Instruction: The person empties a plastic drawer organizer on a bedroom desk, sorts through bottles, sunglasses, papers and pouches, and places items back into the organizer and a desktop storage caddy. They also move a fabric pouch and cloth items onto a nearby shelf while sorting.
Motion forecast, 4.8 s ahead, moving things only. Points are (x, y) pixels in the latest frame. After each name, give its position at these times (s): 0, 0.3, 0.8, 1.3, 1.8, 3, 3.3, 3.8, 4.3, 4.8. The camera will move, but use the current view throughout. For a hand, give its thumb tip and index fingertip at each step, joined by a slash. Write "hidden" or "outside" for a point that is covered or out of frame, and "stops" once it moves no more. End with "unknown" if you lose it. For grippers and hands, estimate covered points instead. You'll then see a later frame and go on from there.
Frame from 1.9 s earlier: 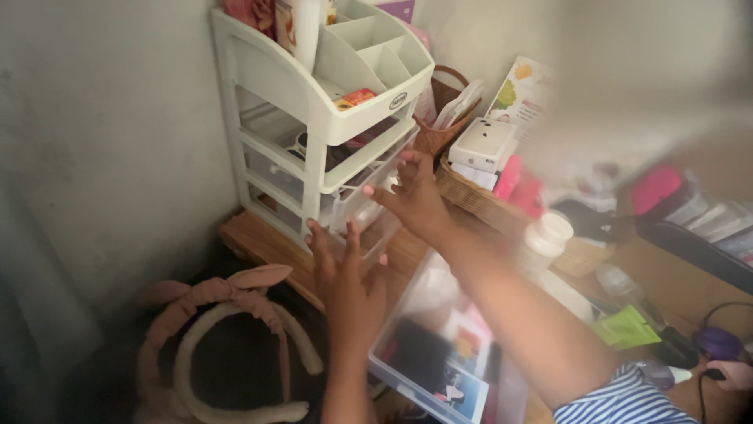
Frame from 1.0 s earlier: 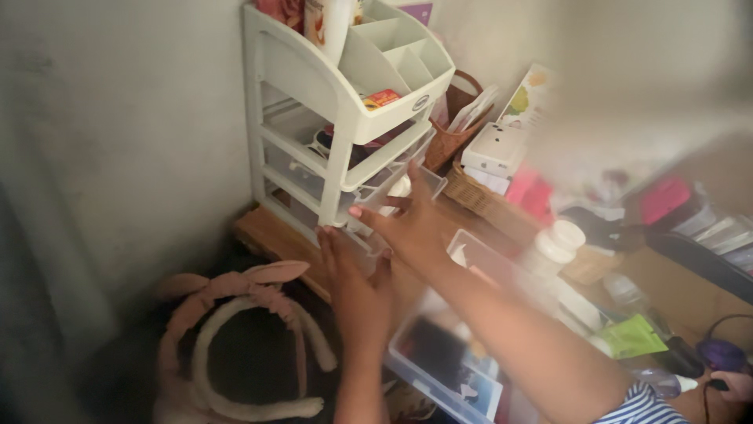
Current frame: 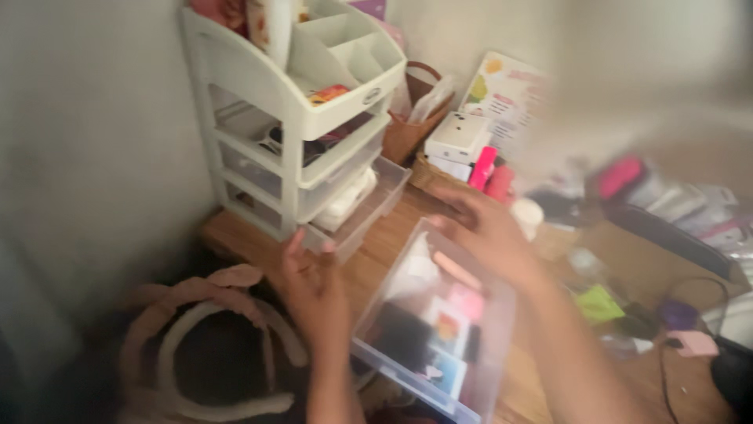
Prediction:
clear plastic drawer with cosmetics and photos: (438, 324) (438, 324) (400, 331) (401, 319) (403, 326) (420, 328) (411, 325) (377, 298) (404, 301) (464, 317)
lime green tube: (598, 305) (598, 305) (598, 305) (580, 295) (658, 285) (499, 379) (500, 357) stops
clear roll-on deodorant bottle: (586, 265) (586, 265) (586, 265) (586, 265) (586, 265) (586, 265) (573, 263) (567, 266) (637, 250) (568, 314)
left hand: (331, 245)/(302, 231) (354, 270)/(345, 265) (318, 290)/(319, 275) (312, 285)/(312, 271) (329, 293)/(318, 283) (352, 292)/(342, 286) (341, 291)/(332, 284) (309, 276)/(301, 267) (332, 273)/(329, 262) (518, 370)/(497, 290)
right hand: (437, 227)/(441, 196) (486, 262)/(489, 243) (513, 274)/(511, 260) (520, 298)/(526, 268) (660, 260)/(641, 251) (434, 345)/(445, 320) (546, 267)/(556, 258) (567, 279)/(580, 273) (632, 265)/(619, 244) (557, 336)/(523, 269)

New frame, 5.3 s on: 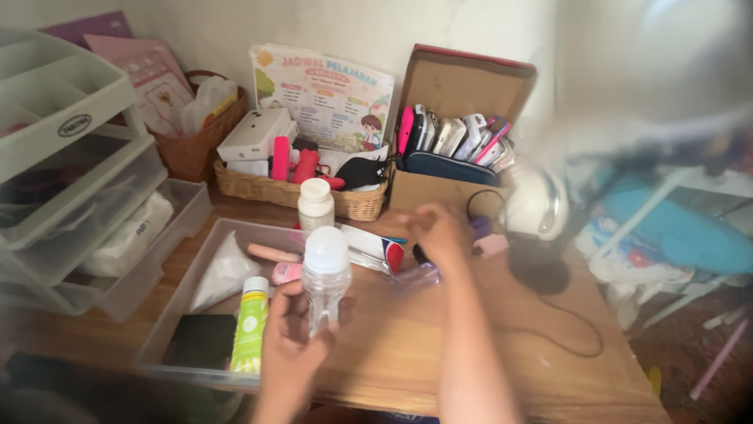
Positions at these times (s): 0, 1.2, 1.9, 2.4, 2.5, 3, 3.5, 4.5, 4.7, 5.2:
clear roll-on deodorant bottle: (325, 280) (346, 340) (345, 315) (347, 307) (341, 291) (87, 67) (27, 1) outside outside outside
black deodorant cap: (421, 252) (359, 287) (359, 275) (354, 272) (352, 257) (8, 9) outside outside stops
left hand: (334, 329)/(311, 284) (359, 332)/(363, 338) (376, 320)/(353, 304) (369, 311)/(327, 273) (360, 300)/(318, 261) (122, 74)/outside (46, 19)/outside (126, 64)/(75, 4) (165, 123)/(114, 41) outside
right hand: (400, 221)/(417, 214) (393, 290)/(367, 248) (377, 277)/(357, 248) (382, 272)/(348, 233) (394, 259)/(348, 219) (356, 241)/(348, 223) (342, 276)/(341, 262) (350, 278)/(354, 257) (355, 262)/(365, 234) (354, 254)/(372, 208)

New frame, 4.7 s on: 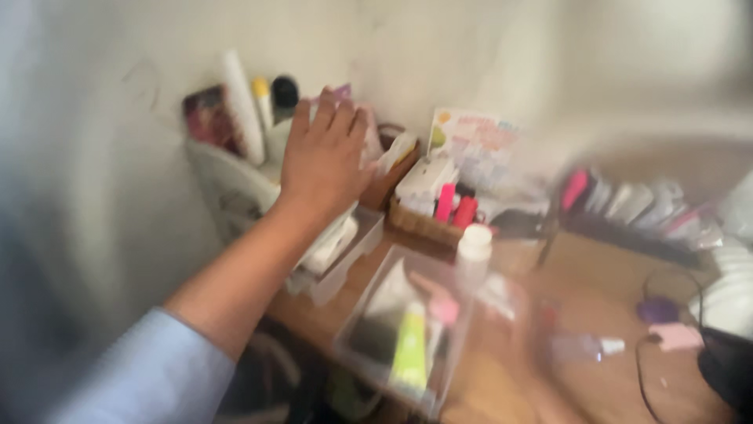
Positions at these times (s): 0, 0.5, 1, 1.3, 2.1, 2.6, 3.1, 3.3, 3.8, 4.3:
purple spray bottle: (582, 347) (582, 347) (582, 347) (582, 347) (575, 330) (571, 320) (435, 191) (299, 122) (216, 126) (241, 110)
left hand: (370, 167)/(354, 110) (286, 272)/(235, 196) (342, 326)/(294, 256) (507, 234)/(482, 169) (415, 347)/(398, 317) (448, 342)/(431, 307) (455, 208)/(431, 180) (314, 127)/(280, 97) (232, 142)/(191, 104) (385, 192)/(367, 148)
right hand: (491, 311)/(506, 285) (491, 302)/(519, 261) (456, 298)/(484, 256) (442, 307)/(465, 267) (512, 316)/(536, 290) (559, 314)/(599, 285) (467, 250)/(511, 166) (466, 211)/(483, 152) (479, 256)/(478, 239) (455, 239)/(469, 219)

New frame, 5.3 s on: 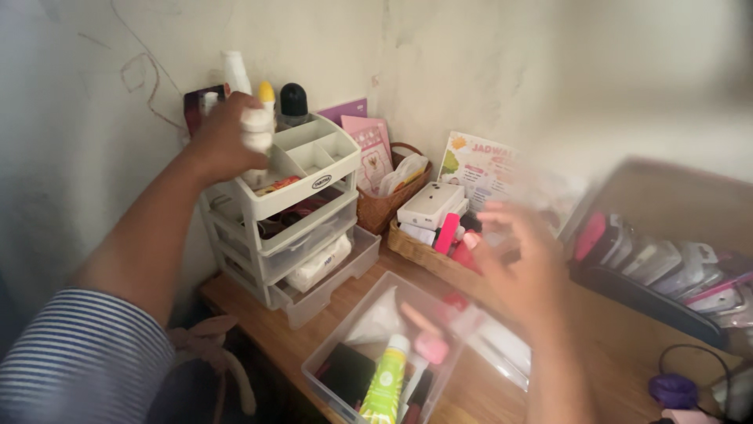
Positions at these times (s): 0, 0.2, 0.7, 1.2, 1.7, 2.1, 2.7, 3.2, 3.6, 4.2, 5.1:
white pill bottle: (254, 146) (243, 146) stops
red and white DIY stationery packet: (492, 344) (492, 344) (488, 343) (477, 330) (479, 273) (354, 235) (339, 268) (323, 265) (390, 271) (488, 253) (398, 264)
thin blue pen-like tool: hidden hidden hidden hidden (512, 358) (512, 358) (457, 277) (456, 285) (552, 300) (523, 297) (472, 274)
metal tweezers: hidden hidden hidden hidden (461, 293) (359, 261) (358, 286) (375, 292) (550, 321) (519, 330) (461, 346)
left hand: (264, 163)/(253, 102) (250, 163)/(240, 104) (399, 208)/(378, 161) (456, 318)/(444, 295) (446, 327)/(440, 294) (380, 281)/(384, 277) (384, 290)/(380, 274) (358, 284)/(366, 278) (382, 304)/(383, 295) (406, 327)/(391, 297) (354, 309)/(368, 305)
right hand: (469, 236)/(484, 214) (475, 238)/(487, 217) (490, 313)/(498, 308) (487, 334)/(488, 319) (478, 276)/(472, 250) (498, 337)/(503, 325) (438, 290)/(433, 283) (431, 300)/(428, 294) (579, 236)/(561, 253) (497, 245)/(495, 244) (421, 273)/(423, 267)

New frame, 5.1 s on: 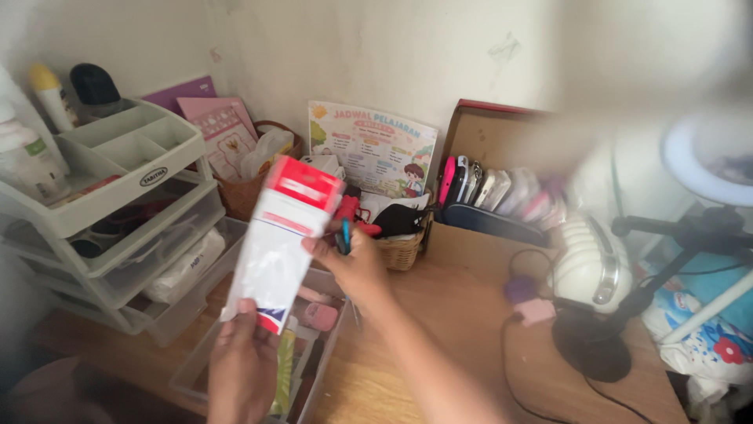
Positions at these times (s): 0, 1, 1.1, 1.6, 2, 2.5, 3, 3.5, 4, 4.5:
red and white DIY stationery packet: (280, 245) (302, 254) (306, 250) (216, 378) (178, 410) hidden hidden hidden hidden hidden
thin blue pen-like tool: (346, 237) (350, 255) (353, 256) (283, 377) (205, 420) outside outside outside outside (304, 318)
metal tweezers: (354, 306) hidden hidden hidden outside outside outside outside (288, 382) (284, 317)
black bin lid: hidden outside outside outside (2, 423) outside outside stops
left hand: (243, 302)/(260, 295) (285, 340)/(265, 309) (232, 410)/(206, 353) outside/(148, 400) outside/(77, 358) outside/(97, 363) outside/(168, 410) outside outside/(359, 404) (303, 349)/(318, 345)
right hand: (302, 248)/(306, 242) (323, 281)/(323, 272) (326, 277)/(326, 266) (264, 393)/(260, 368) outside/(205, 368) outside/(165, 418) outside outside outside (429, 274)/(421, 258)

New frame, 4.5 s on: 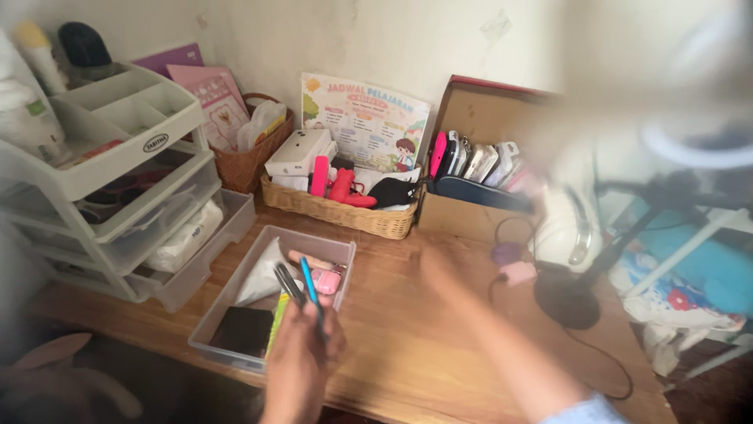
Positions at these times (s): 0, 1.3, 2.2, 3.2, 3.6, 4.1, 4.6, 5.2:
thin blue pen-like tool: (309, 283) (311, 308) (229, 378) (161, 372) (200, 407) (274, 394) (339, 385) (331, 396)
metal tweezers: (288, 284) (304, 299) hidden (160, 363) (200, 398) (275, 383) (340, 374) (335, 387)
black bin lid: outside outside outside (53, 401) outside outside stops
left hand: (308, 313)/(322, 309) (334, 322)/(336, 326) (239, 389)/(212, 374) (157, 417)/(129, 375) outside/(172, 411) (272, 404)/(246, 362) (337, 392)/(312, 362) (319, 389)/(307, 369)
right hand: (419, 246)/(410, 232) (376, 284)/(380, 267) (380, 244)/(383, 244) (184, 392)/(182, 371) (363, 353)/(362, 344) (426, 280)/(423, 273) (332, 288)/(330, 284) (360, 322)/(348, 288)

